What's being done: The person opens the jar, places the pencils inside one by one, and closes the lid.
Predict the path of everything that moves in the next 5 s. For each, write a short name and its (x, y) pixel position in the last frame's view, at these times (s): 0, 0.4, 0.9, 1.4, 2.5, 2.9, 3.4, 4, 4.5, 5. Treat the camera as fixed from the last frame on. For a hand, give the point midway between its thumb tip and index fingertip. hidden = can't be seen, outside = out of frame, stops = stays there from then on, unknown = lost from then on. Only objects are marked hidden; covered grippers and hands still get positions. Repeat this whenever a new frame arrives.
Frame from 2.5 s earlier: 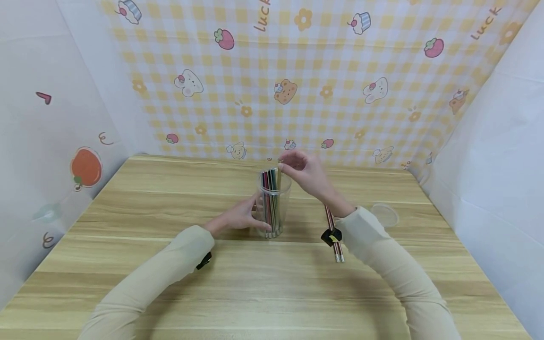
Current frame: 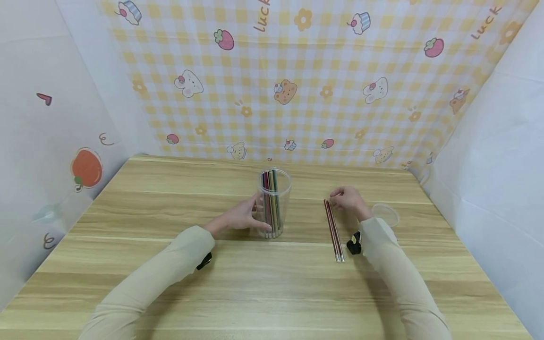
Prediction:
red striped pencil with white eraser: (335, 230) (334, 229) (336, 230) (340, 228) (327, 212) (318, 200) (313, 181) (311, 157) (310, 140) (298, 138)
right hand: (329, 200) (328, 204) (329, 204) (333, 198) (322, 175) (311, 161) (309, 139) (314, 111) (320, 93) (309, 98)

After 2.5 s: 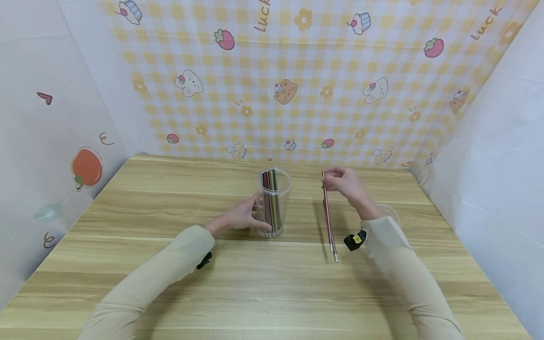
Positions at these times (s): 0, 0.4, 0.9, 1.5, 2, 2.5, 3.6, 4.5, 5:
red striped pencil with white eraser: (327, 212) (318, 199) (313, 180) (311, 157) (310, 140) (298, 138) (274, 197) (272, 202) (272, 202)
right hand: (322, 175) (311, 161) (309, 139) (314, 111) (321, 93) (309, 97) (269, 161) (265, 170) (266, 170)

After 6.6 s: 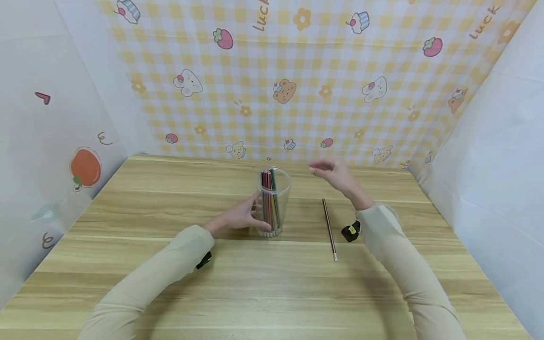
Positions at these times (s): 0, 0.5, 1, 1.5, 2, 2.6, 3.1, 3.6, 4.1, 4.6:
red striped pencil with white eraser: (330, 230) (330, 230) (330, 230) (334, 231) (331, 218) (322, 201) (318, 194) (317, 183) (318, 164) (322, 140)
right hand: (307, 167) (323, 197) (323, 202) (323, 201) (324, 186) (318, 167) (315, 159) (315, 147) (318, 126) (331, 98)

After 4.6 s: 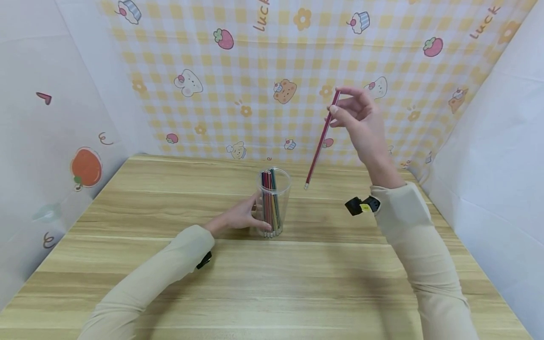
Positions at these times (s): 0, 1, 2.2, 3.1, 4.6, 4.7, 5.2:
red striped pencil with white eraser: (322, 140) (286, 167) (276, 201) stops
right hand: (332, 98) (285, 135) (279, 165) (352, 171) (391, 214) (389, 214) (383, 214)

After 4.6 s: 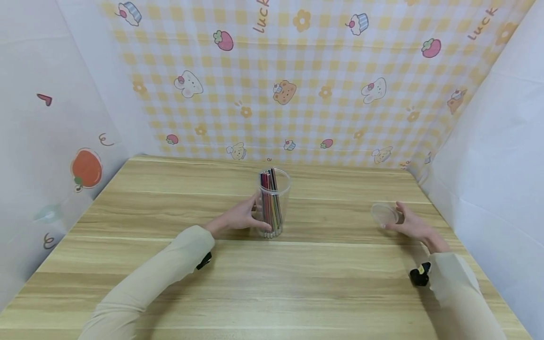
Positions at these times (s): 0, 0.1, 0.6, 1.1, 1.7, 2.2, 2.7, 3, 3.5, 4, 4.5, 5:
clear round plastic jar lid: (384, 214) (384, 215) (384, 214) (383, 206) (364, 191) (348, 186) (334, 179) (318, 174) (282, 175) (273, 179) stops
right hand: (390, 214) (388, 214) (383, 214) (384, 204) (365, 189) (349, 181) (330, 178) (310, 173) (274, 173) (262, 180) (258, 182) (257, 184)

